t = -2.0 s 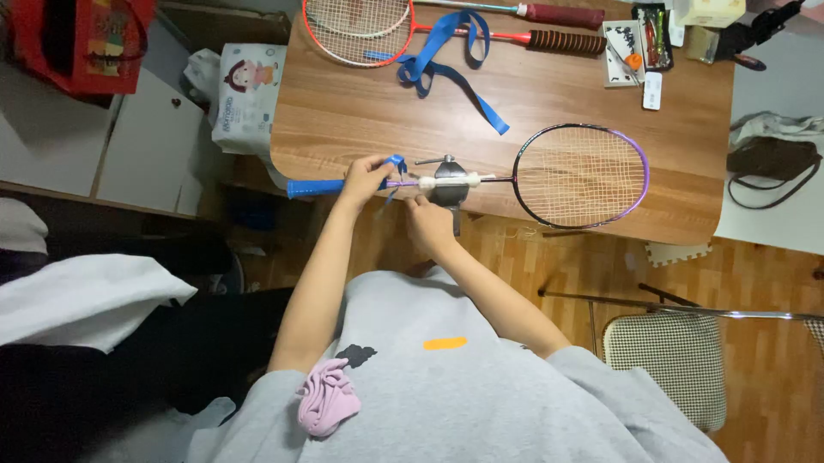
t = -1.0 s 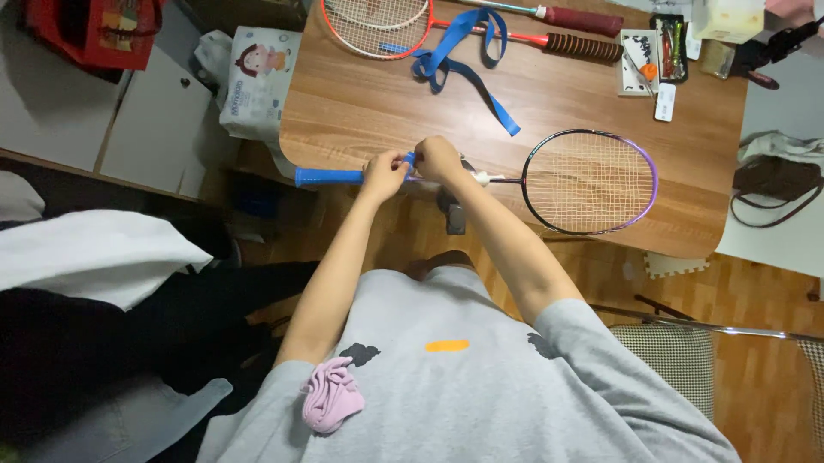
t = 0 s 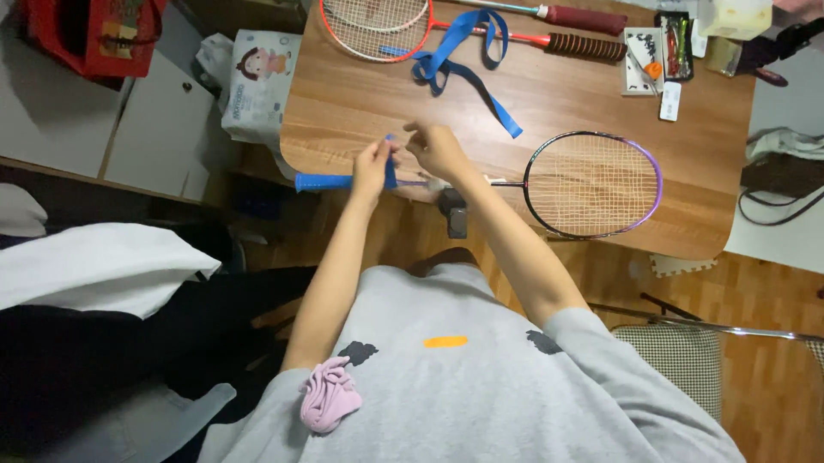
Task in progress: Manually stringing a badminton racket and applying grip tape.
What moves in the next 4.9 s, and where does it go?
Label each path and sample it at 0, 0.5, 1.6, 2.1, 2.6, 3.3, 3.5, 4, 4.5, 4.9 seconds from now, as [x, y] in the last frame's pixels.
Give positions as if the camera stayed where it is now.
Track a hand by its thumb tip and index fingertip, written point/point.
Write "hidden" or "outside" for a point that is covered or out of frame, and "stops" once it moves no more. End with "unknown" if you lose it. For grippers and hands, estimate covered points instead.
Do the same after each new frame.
blue grip tape strip: [389, 165] [381, 167] [383, 180] [390, 193] [398, 213] [401, 201] [403, 186] [384, 171] [390, 168] [387, 163]
left hand: [386, 142]/[397, 147] [378, 150]/[387, 149] [385, 188]/[393, 185] [392, 201]/[401, 204] [407, 260]/[418, 259] [397, 187]/[395, 183] [398, 183]/[397, 173] [393, 176]/[396, 162] [390, 159]/[392, 155] [376, 146]/[384, 133]
right hand: [413, 144]/[407, 129] [417, 200]/[422, 195] [404, 217]/[412, 209] [421, 185]/[406, 193] [409, 195]/[403, 200] [415, 205]/[413, 209] [414, 210]/[413, 212] [425, 164]/[427, 166] [387, 172]/[386, 171] [398, 156]/[392, 153]

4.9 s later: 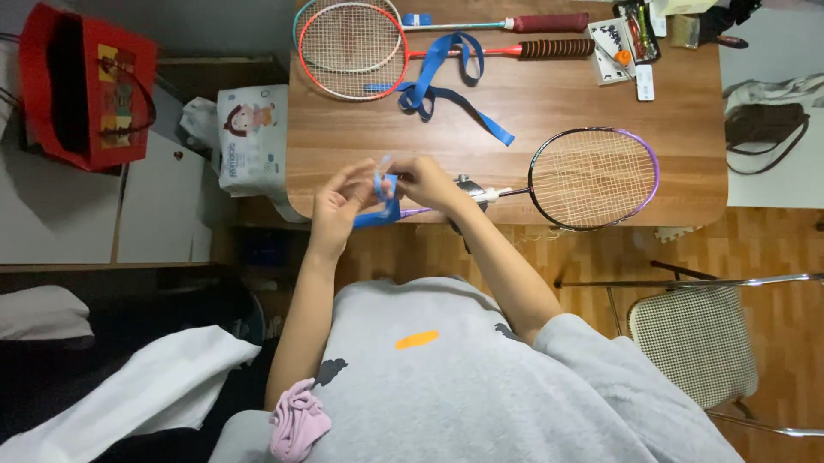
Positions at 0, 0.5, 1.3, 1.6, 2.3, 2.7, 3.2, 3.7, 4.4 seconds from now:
blue grip tape strip: [386, 195] [400, 229] [396, 224] [403, 233] [405, 232] [380, 221] [405, 211] [410, 243] [378, 222]
left hand: [374, 184]/[379, 170] [386, 211]/[390, 205] [378, 241]/[386, 237] [381, 235]/[392, 231] [376, 221]/[377, 214] [382, 207]/[378, 199] [392, 222]/[398, 221] [404, 238]/[411, 240] [384, 210]/[379, 200]
right hand: [394, 185]/[387, 183] [416, 256]/[414, 248] [414, 200]/[395, 206] [379, 260]/[386, 271] [402, 249]/[401, 259] [411, 249]/[409, 238] [422, 204]/[411, 209] [411, 261]/[398, 249] [431, 216]/[429, 222]

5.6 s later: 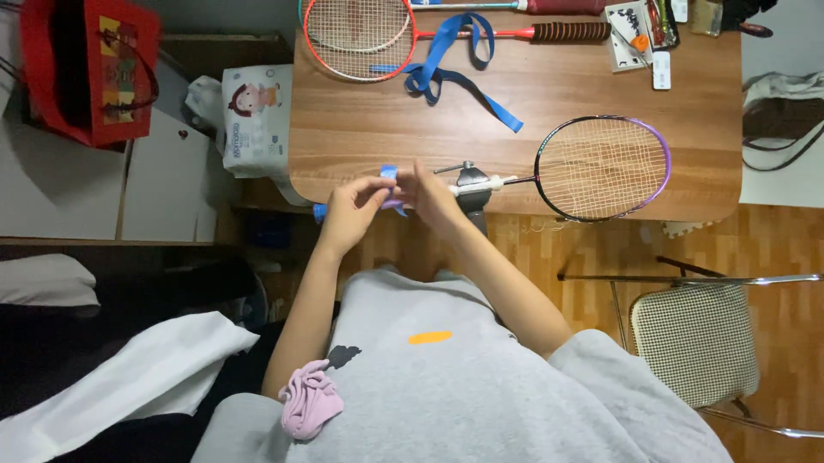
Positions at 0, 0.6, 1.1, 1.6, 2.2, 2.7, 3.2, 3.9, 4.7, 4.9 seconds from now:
blue grip tape strip: [389, 180] [394, 198] [394, 231] [379, 199] [379, 217] [387, 202] [399, 209] [402, 228] [375, 225] [372, 233]
left hand: [385, 191]/[392, 182] [397, 199]/[409, 200] [360, 191]/[357, 180] [378, 193]/[385, 180] [370, 213]/[387, 216] [378, 229]/[387, 223] [394, 224]/[404, 220] [365, 194]/[370, 187] [369, 242]/[369, 229] [359, 232]/[384, 221]
right hand: [418, 161]/[386, 175] [412, 215]/[402, 207] [412, 250]/[402, 245] [409, 206]/[395, 209] [385, 223]/[372, 225] [414, 188]/[395, 190] [401, 257]/[397, 245] [420, 271]/[391, 276] [401, 204]/[383, 209] [384, 239]/[376, 244]

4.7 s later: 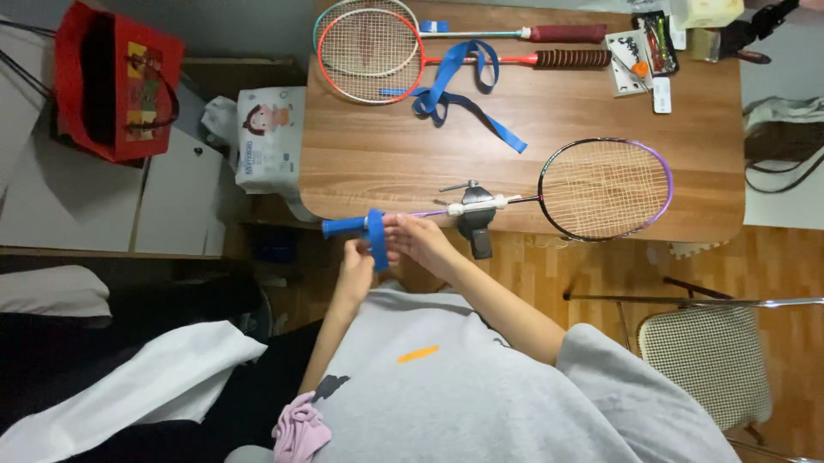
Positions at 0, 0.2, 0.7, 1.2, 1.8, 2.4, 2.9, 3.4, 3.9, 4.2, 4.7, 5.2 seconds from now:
blue grip tape strip: [376, 239] [373, 247] [402, 239] [407, 253] [368, 243] [371, 227] [371, 255] [383, 246] [388, 249] [337, 228] [356, 218] [375, 208]
left hand: [370, 255]/[371, 243] [360, 245]/[385, 235] [397, 264]/[413, 261] [405, 261]/[416, 265] [356, 210]/[351, 209] [366, 238]/[353, 207] [356, 252]/[379, 228] [368, 268]/[380, 259] [379, 271]/[388, 270] [368, 248]/[378, 248] [352, 216]/[350, 216] [379, 212]/[382, 196]
right hand: [401, 219]/[384, 223] [384, 252]/[376, 257] [422, 241]/[404, 222] [424, 272]/[405, 262] [426, 287]/[400, 284] [386, 241]/[372, 231] [381, 281]/[372, 284] [391, 257]/[376, 261] [404, 236]/[385, 224] [388, 262]/[372, 260] [388, 277]/[378, 277] [393, 250]/[381, 245]

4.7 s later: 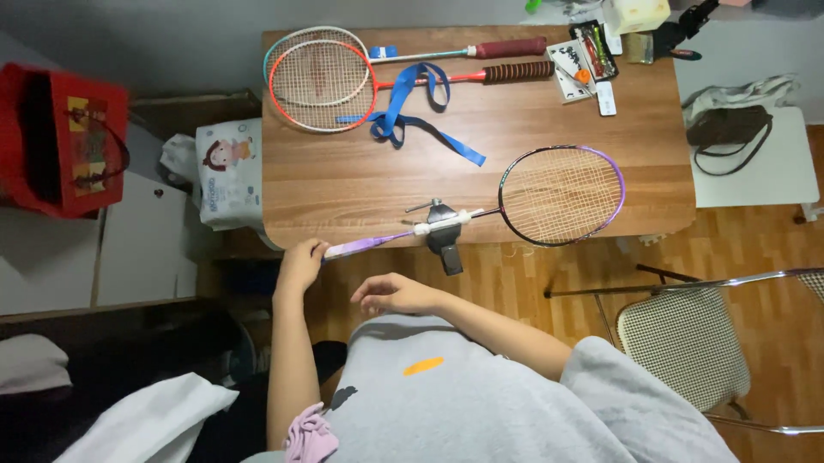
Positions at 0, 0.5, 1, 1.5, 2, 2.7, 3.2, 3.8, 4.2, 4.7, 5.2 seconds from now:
blue grip tape strip: [328, 247] [346, 235] [357, 278] [359, 246] [372, 282] [342, 266] [351, 254] [358, 270] [354, 286] stops
left hand: [326, 244]/[324, 243] [350, 239]/[351, 223] [349, 296]/[366, 266] [351, 291]/[369, 273] [344, 282]/[357, 266] [335, 245]/[333, 239] [348, 279]/[336, 246] [355, 288]/[367, 283] [354, 301]/[367, 279] [361, 301]/[373, 295] [362, 294]/[375, 299]
right hand: [365, 303]/[355, 304] [368, 275]/[357, 270] [360, 302]/[350, 303] [373, 273]/[360, 274] [377, 294]/[363, 300] [386, 306]/[375, 299] [385, 226]/[354, 239] [370, 294]/[357, 290] [373, 315]/[373, 314] [369, 307]/[372, 317] [363, 288]/[348, 287]

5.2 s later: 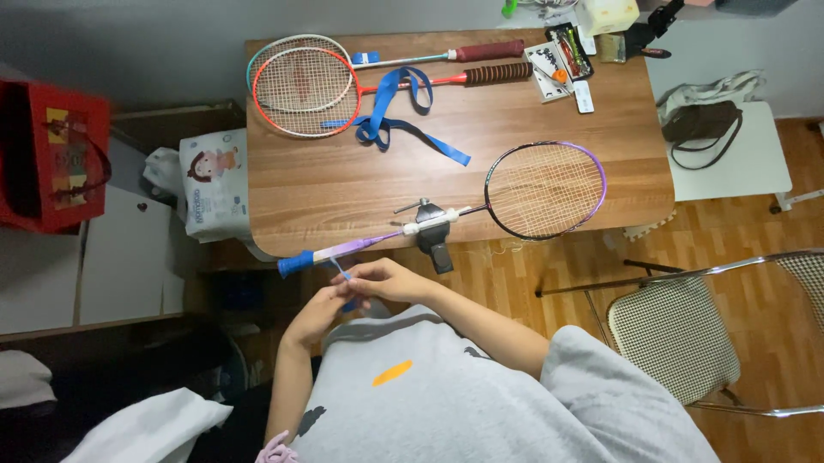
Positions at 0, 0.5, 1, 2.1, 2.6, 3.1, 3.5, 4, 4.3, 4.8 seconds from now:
blue grip tape strip: [346, 286] [353, 275] [336, 253] [358, 272] [353, 269] [356, 261] [361, 270] [371, 276] [369, 283] [354, 266]
left hand: [352, 293]/[366, 297] [305, 250]/[299, 256] [347, 253]/[348, 241] [360, 293]/[371, 297] [336, 260]/[355, 253] [356, 269]/[371, 265] [351, 290]/[372, 253] [366, 319]/[372, 303] [317, 244]/[310, 238] [319, 244]/[310, 227]
right hand: [352, 285]/[337, 286] [358, 285]/[354, 296] [362, 250]/[350, 261] [374, 281]/[345, 267] [376, 283]/[355, 268] [384, 295]/[360, 273] [374, 282]/[366, 286] [375, 270]/[359, 269] [381, 283]/[364, 289] [388, 300]/[371, 303]

